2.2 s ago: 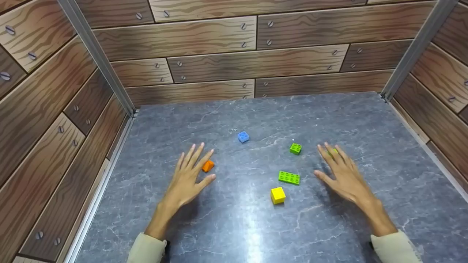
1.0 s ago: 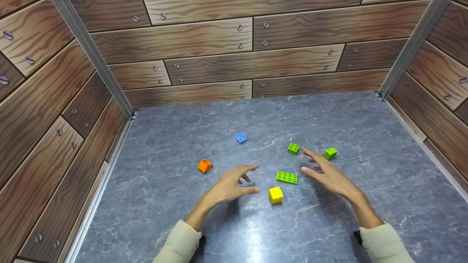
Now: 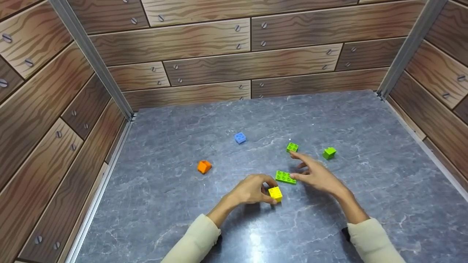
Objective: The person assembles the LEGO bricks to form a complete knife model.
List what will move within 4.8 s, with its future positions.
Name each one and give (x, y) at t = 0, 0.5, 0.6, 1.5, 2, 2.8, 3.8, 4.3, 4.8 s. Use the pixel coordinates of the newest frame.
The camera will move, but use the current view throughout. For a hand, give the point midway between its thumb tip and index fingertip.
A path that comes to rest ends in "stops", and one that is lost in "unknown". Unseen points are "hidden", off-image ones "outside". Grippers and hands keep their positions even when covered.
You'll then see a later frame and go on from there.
long green 2x4 piece: (286, 178) (286, 178) (286, 178) (286, 177) (285, 175) (279, 182) (274, 188) stops
right hand: (295, 165) (292, 172) (292, 173) (293, 182) (292, 179) (286, 184) (281, 190) stops

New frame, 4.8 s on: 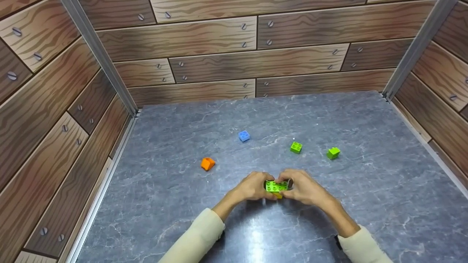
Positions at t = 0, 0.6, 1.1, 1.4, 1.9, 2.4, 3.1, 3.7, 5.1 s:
right hand: (285, 192) (284, 193) (285, 193) (285, 192) (285, 193) (285, 193) (285, 193) (285, 192) (328, 147)

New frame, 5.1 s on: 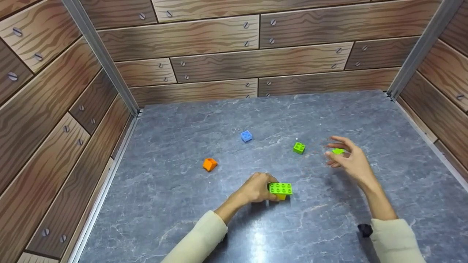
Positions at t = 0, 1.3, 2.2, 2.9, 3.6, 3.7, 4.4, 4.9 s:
green square brick: (337, 153) (337, 153) (337, 156) (332, 155) (316, 160) (314, 161) (299, 170) (289, 176)
right hand: (331, 148) (339, 150) (337, 159) (334, 158) (319, 163) (317, 164) (303, 173) (294, 180)

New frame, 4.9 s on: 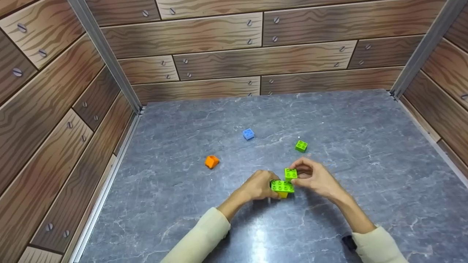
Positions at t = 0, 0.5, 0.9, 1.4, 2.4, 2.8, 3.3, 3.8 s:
green square brick: (291, 174) (286, 179) (285, 181) stops
right hand: (296, 178) (291, 182) (289, 184) (288, 185) (289, 187) stops

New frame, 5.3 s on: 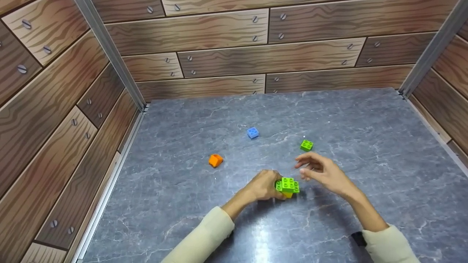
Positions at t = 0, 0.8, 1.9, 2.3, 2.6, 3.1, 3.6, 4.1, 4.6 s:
right hand: (303, 168) (317, 151) (320, 142) (318, 143) (314, 145) (309, 148) (310, 153) (307, 151) (306, 155)

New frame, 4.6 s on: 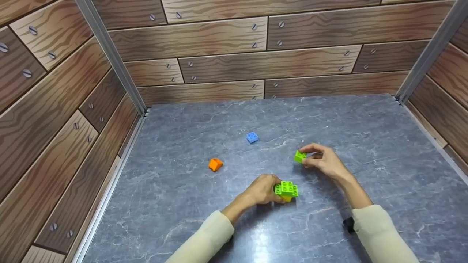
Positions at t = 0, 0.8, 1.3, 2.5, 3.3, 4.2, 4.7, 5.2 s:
green square brick: (301, 157) (297, 164) (292, 174) (288, 183) stops
right hand: (305, 159) (302, 166) (298, 175) (293, 185) (292, 189) stops

